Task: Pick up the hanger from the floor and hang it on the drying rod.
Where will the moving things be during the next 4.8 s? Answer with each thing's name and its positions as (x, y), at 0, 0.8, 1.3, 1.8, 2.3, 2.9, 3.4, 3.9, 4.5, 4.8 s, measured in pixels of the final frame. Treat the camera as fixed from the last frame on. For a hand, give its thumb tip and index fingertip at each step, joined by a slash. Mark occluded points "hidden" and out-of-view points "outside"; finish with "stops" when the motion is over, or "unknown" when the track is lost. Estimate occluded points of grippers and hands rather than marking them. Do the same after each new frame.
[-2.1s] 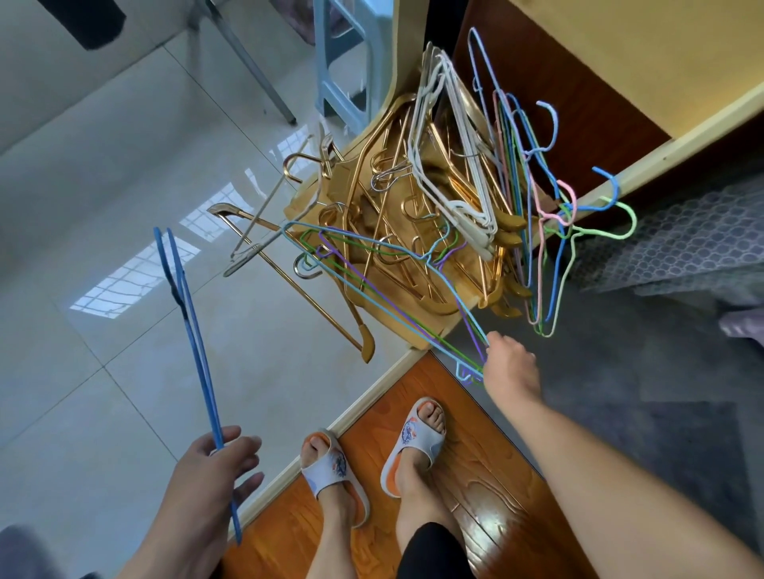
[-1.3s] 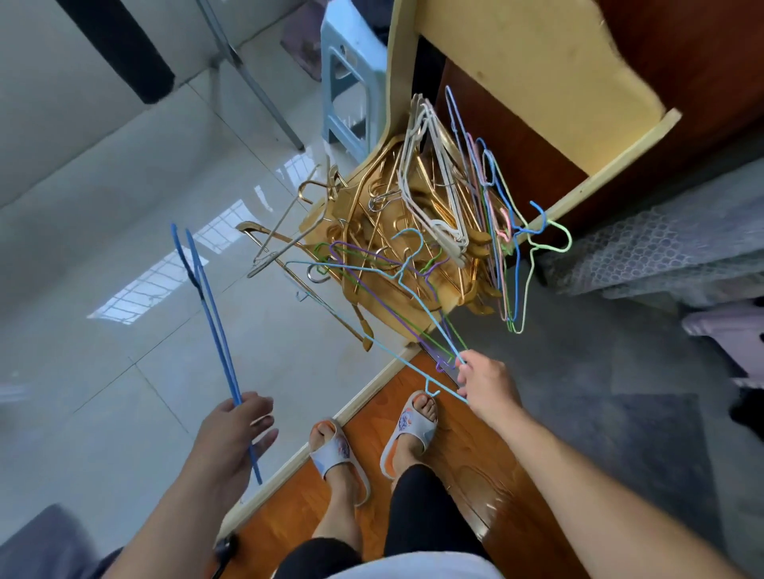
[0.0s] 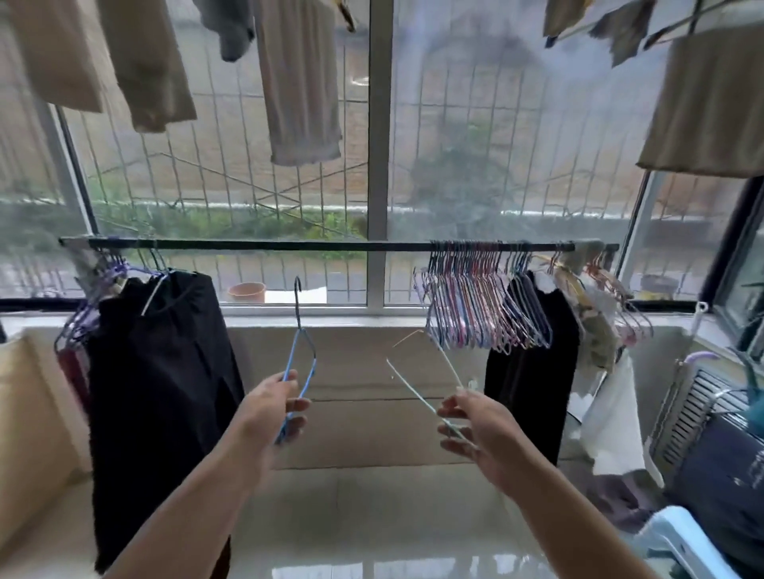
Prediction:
blue wire hanger: (297, 364) (312, 292) (362, 292) (394, 296) (414, 287) (420, 297) hidden hidden hidden hidden
light blue wire hanger: (427, 372) (416, 283) (415, 276) (427, 283) (427, 283) hidden hidden hidden hidden hidden
left hand: (294, 384)/(304, 377) (305, 302)/(312, 300) (360, 311)/(366, 308) (405, 324)/(410, 323) (362, 330)/(364, 322) (376, 353)/(378, 345) (468, 570)/(480, 576) outside outside outside
right hand: (455, 401)/(443, 408) (422, 307)/(409, 317) (419, 302)/(423, 293) (408, 336)/(393, 328) (425, 300)/(415, 308) (442, 323)/(442, 328) outside outside outside outside

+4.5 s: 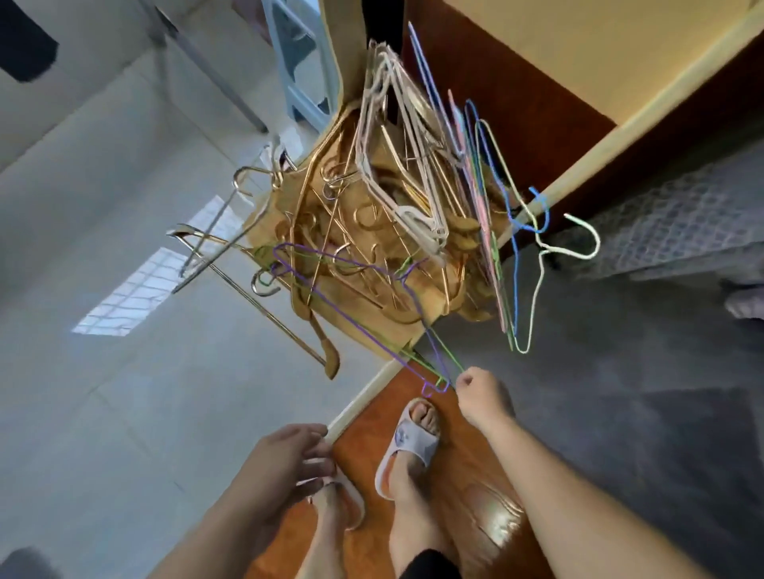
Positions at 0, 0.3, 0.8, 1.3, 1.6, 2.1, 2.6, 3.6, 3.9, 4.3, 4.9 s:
purple wire hanger: (368, 302) (368, 302) (365, 306) (371, 303) (361, 292) (178, 289) (175, 355) (199, 369) (193, 371) (135, 402) outside
bright green wire hanger: (364, 296) (364, 296) (364, 296) (364, 296) (364, 296) (364, 296) (370, 298) (372, 315) (372, 328) (328, 332) hidden
left hand: (318, 436)/(333, 438) (306, 431)/(324, 431) (300, 453)/(313, 455) (293, 443)/(312, 447) (285, 443)/(306, 445) (280, 358)/(259, 352) (235, 410)/(189, 387) (243, 418)/(204, 398) (237, 419)/(197, 400) (186, 445)/(154, 428) unknown
right hand: (465, 382)/(460, 390) (446, 368)/(447, 369) (437, 370)/(441, 373) (458, 366)/(447, 370) (450, 372)/(437, 374) (298, 411)/(278, 401) (454, 376)/(455, 355) (471, 381)/(456, 385) (475, 390)/(461, 394) (444, 423)/(429, 432) unknown

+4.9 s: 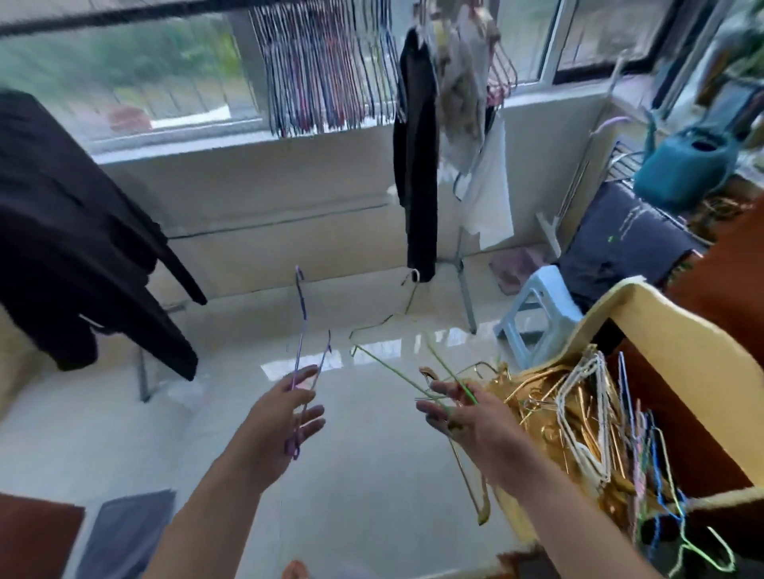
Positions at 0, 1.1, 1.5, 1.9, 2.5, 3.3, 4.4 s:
purple wire hanger: (307, 376) (49, 89) (76, 76) (112, 78) (169, 89) (235, 61) hidden
bright green wire hanger: (406, 358) (173, 59) (211, 54) (216, 56) (187, 35) hidden hidden
left hand: (311, 392)/(320, 371) (37, 107)/(56, 105) (59, 92)/(76, 89) (97, 91)/(117, 91) (186, 115)/(197, 114) (114, 119)/(127, 119) (242, 258)/(253, 261)
right hand: (445, 416)/(435, 393) (199, 75)/(191, 94) (242, 85)/(232, 97) (250, 87)/(255, 91) (179, 113)/(169, 111) (247, 81)/(245, 82) (331, 265)/(333, 264)

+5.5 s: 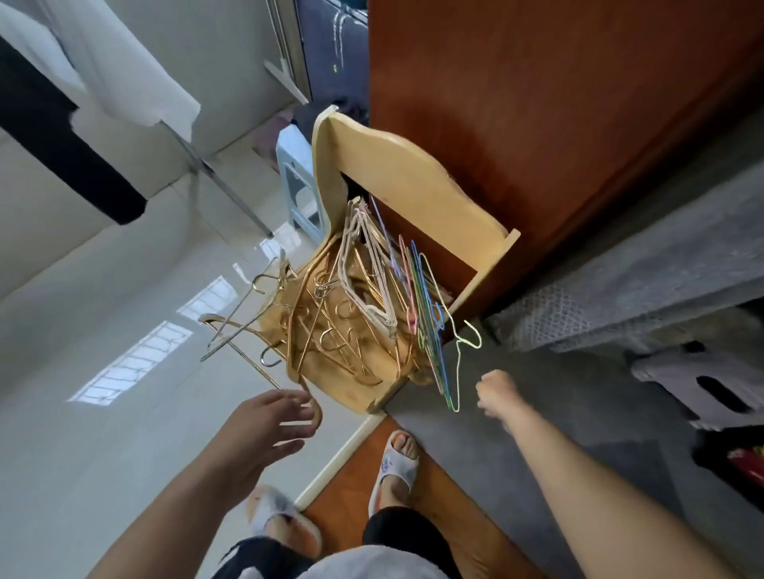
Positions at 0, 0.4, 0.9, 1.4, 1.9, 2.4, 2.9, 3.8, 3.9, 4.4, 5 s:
pale green wire hanger: (449, 337) (446, 334) (464, 347) (492, 388) (502, 368) (484, 348) (436, 297) (270, 252) (263, 247) (248, 270) (210, 229)
blue wire hanger: (430, 322) (430, 322) (430, 322) (430, 322) (436, 351) (452, 385) (404, 323) (333, 322) (336, 316) (336, 335) (332, 335)
left hand: (297, 404)/(313, 404) (294, 420)/(309, 418) (335, 405)/(347, 402) (377, 408)/(394, 408) (371, 410)/(385, 410) (403, 396)/(415, 398) (425, 379)/(426, 361) (259, 376)/(281, 367) (255, 379)/(281, 368) (228, 389)/(277, 393) (237, 350)/(287, 327)
right hand: (479, 392)/(479, 394) (464, 342)/(457, 350) (484, 328)/(481, 355) (500, 326)/(507, 360) (515, 307)/(524, 345) (507, 289)/(509, 328) (473, 238)/(469, 292) (432, 363)/(426, 352) (396, 375)/(399, 346) (340, 340)/(332, 326) (363, 347)/(350, 344)

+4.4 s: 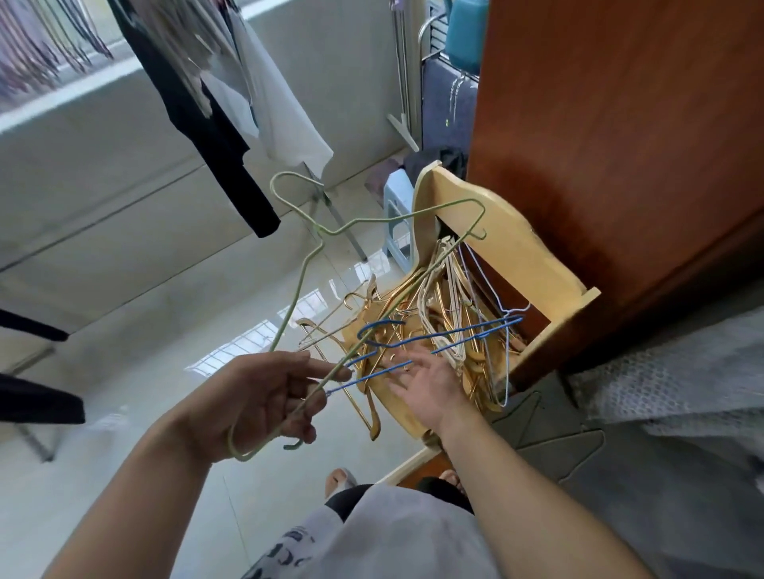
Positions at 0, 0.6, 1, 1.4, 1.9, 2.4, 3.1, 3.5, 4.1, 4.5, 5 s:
pale green wire hanger: (346, 286) (331, 257) (279, 290) (339, 295) (295, 268) (239, 242) outside outside outside outside outside
blue wire hanger: (406, 356) (403, 356) (434, 351) (461, 382) (336, 384) (354, 336) (313, 353) (207, 308) outside outside outside
left hand: (320, 366)/(350, 381) (330, 342)/(366, 334) (306, 385)/(309, 373) (361, 376)/(378, 367) (337, 323)/(346, 316) (309, 281)/(319, 271) (110, 377)/(131, 373) outside outside outside outside
right hand: (406, 357)/(401, 344) (424, 368)/(414, 363) (467, 351)/(454, 357) (462, 346)/(455, 346) (389, 482)/(417, 415) (368, 425)/(405, 374) (330, 433)/(337, 420) (173, 365)/(184, 370) outside outside outside

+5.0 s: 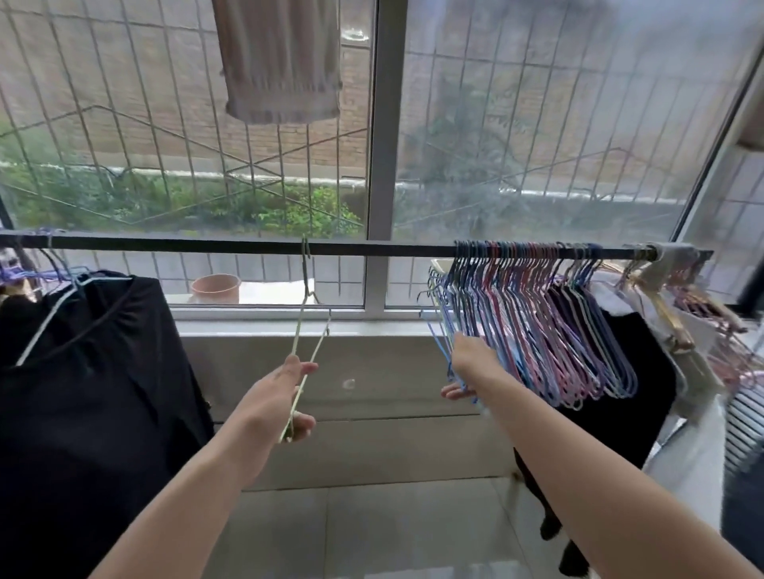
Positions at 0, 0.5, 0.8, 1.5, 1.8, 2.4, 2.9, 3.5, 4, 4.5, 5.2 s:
pale green wire hanger: (307, 352) (394, 348) (427, 344) (461, 324) (467, 326) (516, 375) hidden hidden hidden hidden hidden
left hand: (289, 351)/(317, 363) (411, 379)/(422, 384) (445, 386)/(456, 386) (363, 420)/(375, 412) (382, 424)/(394, 417) outside unknown
right hand: (463, 346)/(456, 357) (376, 419)/(378, 391) (421, 399)/(413, 394) (459, 344)/(443, 372) (466, 354)/(456, 365) (607, 575)/outside unknown

